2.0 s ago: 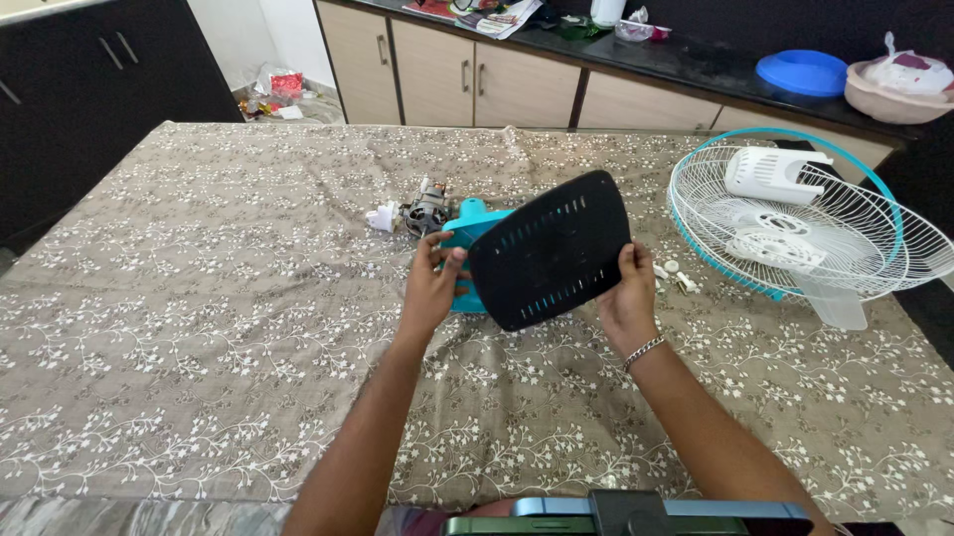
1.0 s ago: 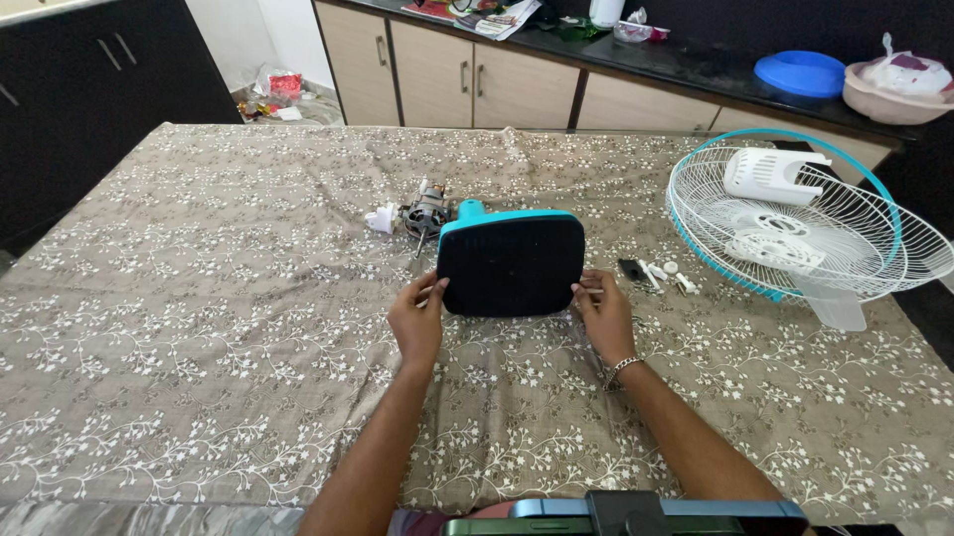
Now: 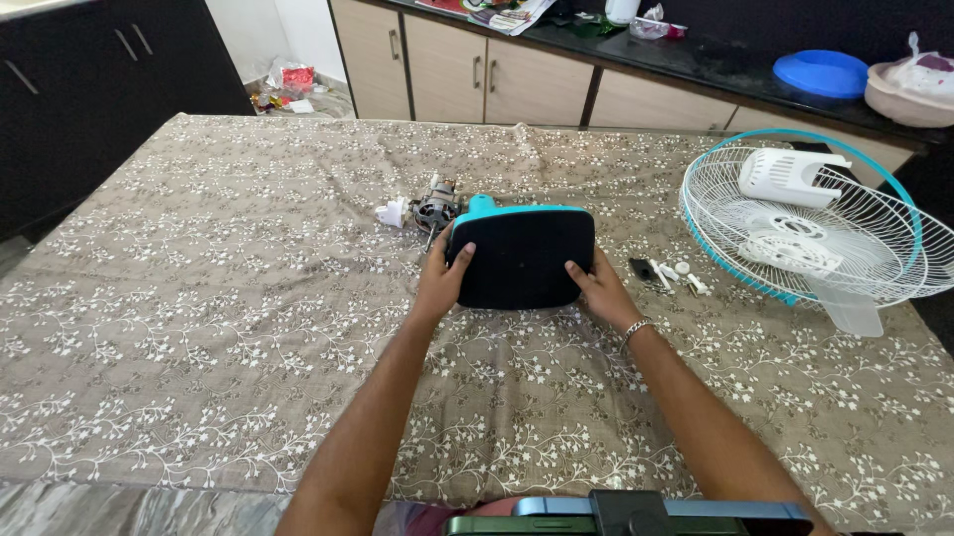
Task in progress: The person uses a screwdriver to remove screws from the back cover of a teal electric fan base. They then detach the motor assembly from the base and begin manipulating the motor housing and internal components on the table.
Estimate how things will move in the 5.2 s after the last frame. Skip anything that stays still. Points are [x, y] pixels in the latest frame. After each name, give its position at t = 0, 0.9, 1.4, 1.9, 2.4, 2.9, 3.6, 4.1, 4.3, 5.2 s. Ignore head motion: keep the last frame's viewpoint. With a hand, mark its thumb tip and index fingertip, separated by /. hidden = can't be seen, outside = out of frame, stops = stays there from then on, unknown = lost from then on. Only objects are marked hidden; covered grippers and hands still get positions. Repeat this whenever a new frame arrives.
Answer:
teal fan base: [508, 210] [509, 213] [511, 210] [509, 211] [528, 214] [476, 214] stops
left hand: [471, 246]/[456, 224] [463, 217]/[468, 223] [486, 273]/[451, 243] [484, 304]/[452, 248] [550, 228]/[521, 173] [577, 232]/[541, 215] [588, 239]/[583, 204] [573, 248]/[583, 209] stops
right hand: [568, 263]/[580, 243] [557, 249]/[578, 239] [562, 288]/[574, 253] [571, 303]/[575, 264] [649, 299]/[652, 294] [649, 322]/[653, 318] [651, 283]/[649, 282] [590, 239]/[590, 233] [588, 238]/[588, 234] [594, 231]/[586, 229]

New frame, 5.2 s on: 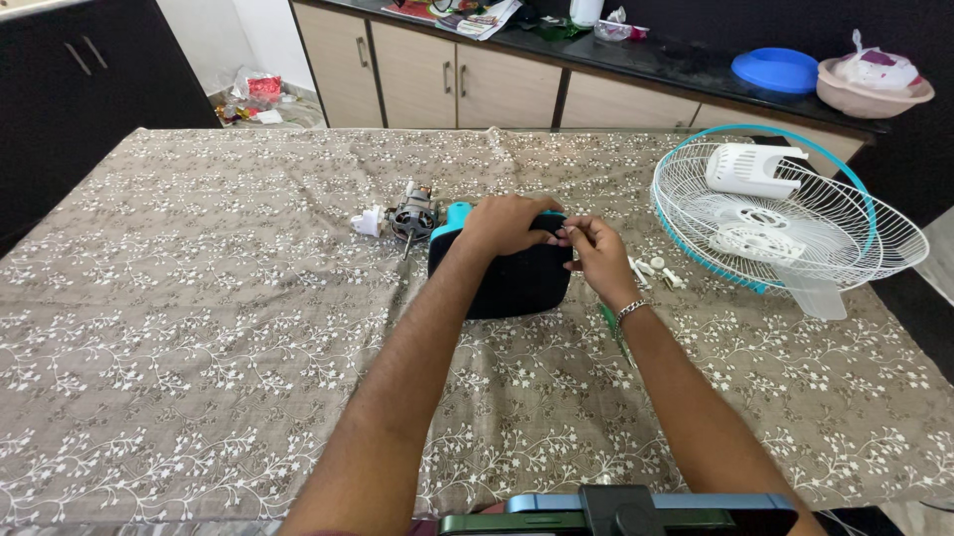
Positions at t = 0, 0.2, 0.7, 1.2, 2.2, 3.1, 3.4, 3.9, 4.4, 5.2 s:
green screwdriver: [614, 326] [614, 326] [614, 326] [611, 317] [590, 260] [586, 257] [590, 255] [587, 258] [585, 258] [580, 242]
left hand: [550, 241]/[557, 207] [550, 242]/[557, 208] [569, 237]/[565, 219] stops
right hand: [573, 229]/[565, 227] [569, 229]/[569, 227] [594, 260]/[607, 275] [608, 327]/[623, 322] [580, 266]/[588, 249] [576, 261]/[584, 247] [579, 259]/[588, 242] [574, 262]/[582, 247] [575, 261]/[582, 248] [578, 264]/[582, 240]

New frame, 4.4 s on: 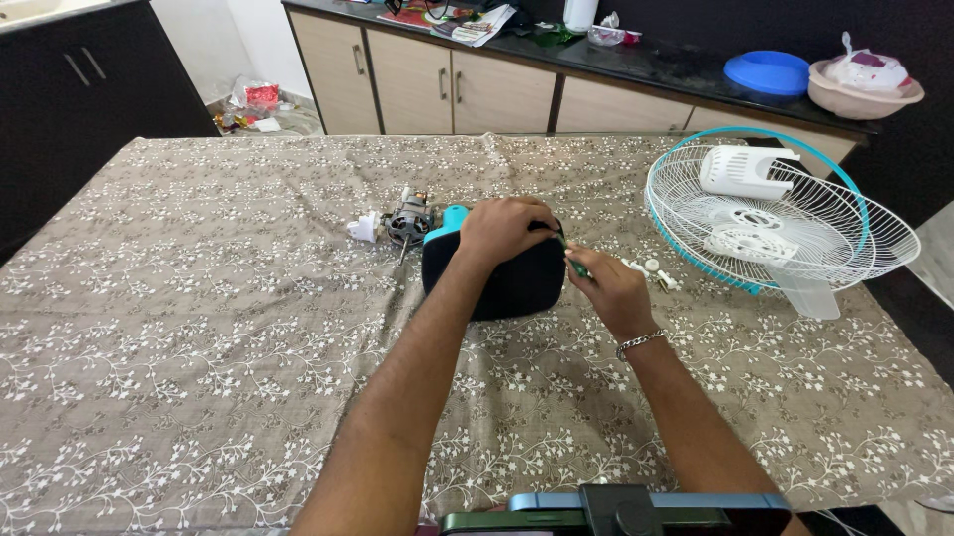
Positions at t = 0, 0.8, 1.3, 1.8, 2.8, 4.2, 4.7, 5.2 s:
green screwdriver: [575, 264] [569, 248] [569, 243] [571, 245] [566, 250] [619, 234] [643, 303] [638, 305]
right hand: [567, 267]/[573, 253] [569, 269]/[572, 245] [576, 264]/[573, 243] [579, 260]/[565, 248] [580, 267]/[559, 253] [616, 230]/[614, 223] [626, 316]/[629, 310] [622, 318]/[627, 310]

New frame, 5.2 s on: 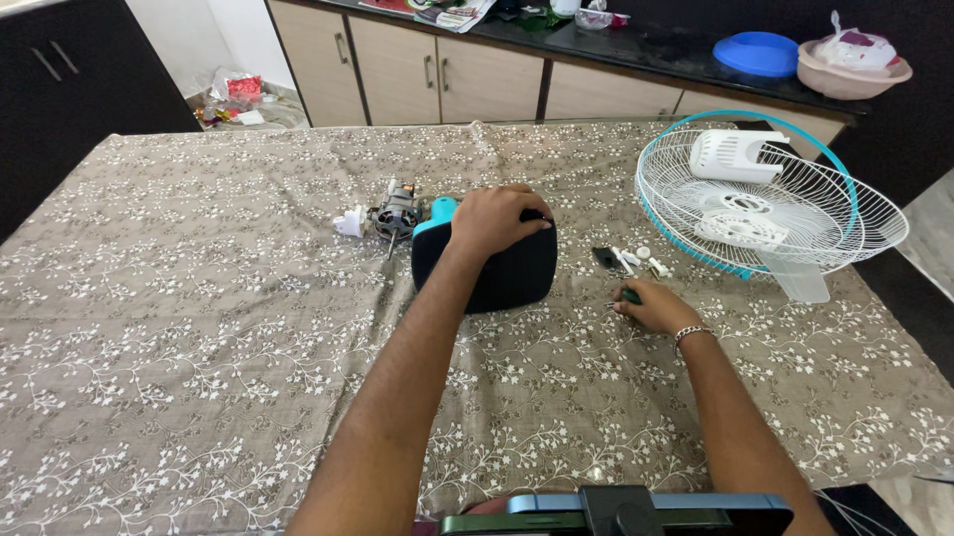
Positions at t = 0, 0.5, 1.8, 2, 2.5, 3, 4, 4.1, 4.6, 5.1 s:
teal fan base: [441, 214] [441, 213] [468, 209] [464, 200] [469, 213] [463, 213] stops
green screwdriver: [629, 295] [622, 293] [567, 279] [569, 268] [594, 242] [477, 238] [494, 268] [489, 254] [501, 252] [473, 269]
left hand: [548, 229]/[546, 217] [549, 230]/[546, 217] [447, 282]/[429, 263] [450, 278]/[435, 262] [453, 264]/[427, 235] [440, 254]/[436, 226] [449, 249]/[433, 230] stops
right hand: [614, 308]/[619, 300] [617, 300]/[627, 300] [545, 292]/[551, 293] [548, 280]/[555, 287] [575, 241]/[572, 239] [458, 242]/[455, 240] [496, 234]/[487, 241] [505, 227]/[495, 253] [494, 258]/[497, 248] [466, 283]/[465, 261]

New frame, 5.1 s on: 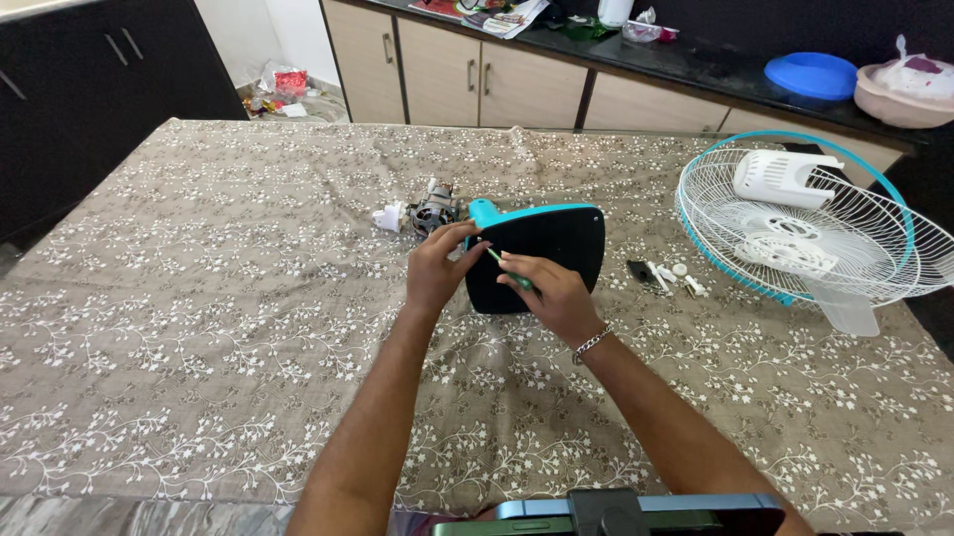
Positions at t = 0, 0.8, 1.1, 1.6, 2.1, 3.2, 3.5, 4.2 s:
green screwdriver: [511, 271] [504, 270] [507, 267] [491, 247] [487, 253] [483, 254] [485, 252] [481, 243]
right hand: [504, 284]/[504, 263] [495, 280]/[497, 260] [495, 277]/[502, 258] [496, 272]/[485, 249] [494, 282]/[485, 263] [481, 278]/[473, 259] [485, 287]/[468, 273] [496, 270]/[479, 248]

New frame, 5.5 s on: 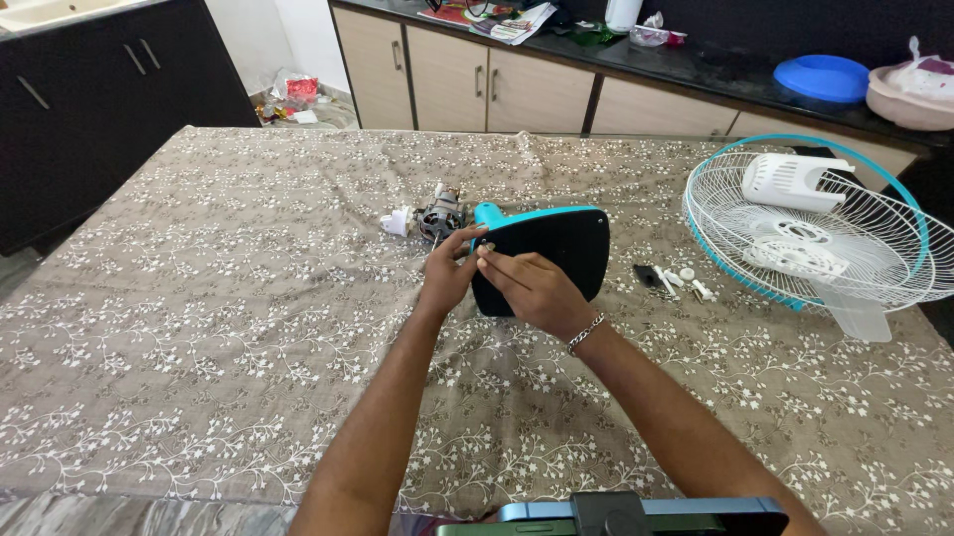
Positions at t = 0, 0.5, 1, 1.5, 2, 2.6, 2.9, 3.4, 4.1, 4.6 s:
black base cover plate: [541, 259] [541, 259] [540, 258] [538, 263] [534, 263] [539, 261] [537, 244] [497, 212] stops
teal fan base: [508, 219] [508, 219] [507, 216] [509, 218] [509, 219] [509, 217] [488, 208] hidden hidden hidden
green screwdriver: [487, 249] [487, 249] [484, 247] [559, 243] [671, 302] [651, 311] [645, 288] [550, 306] [525, 291] [522, 290]
left hand: [484, 249]/[484, 230] [485, 249]/[483, 228] [486, 249]/[484, 228] [490, 248]/[482, 224] [496, 284]/[477, 263] [501, 281]/[481, 270] [494, 268]/[487, 266] [469, 266]/[476, 257] stops
right hand: [496, 281]/[478, 260] [501, 274]/[479, 256] [495, 276]/[478, 258] [560, 231]/[560, 222] [648, 319]/[659, 317] [640, 324]/[650, 327] [626, 294]/[636, 293] [529, 310]/[536, 322] [504, 295]/[504, 295] [504, 294]/[501, 301]

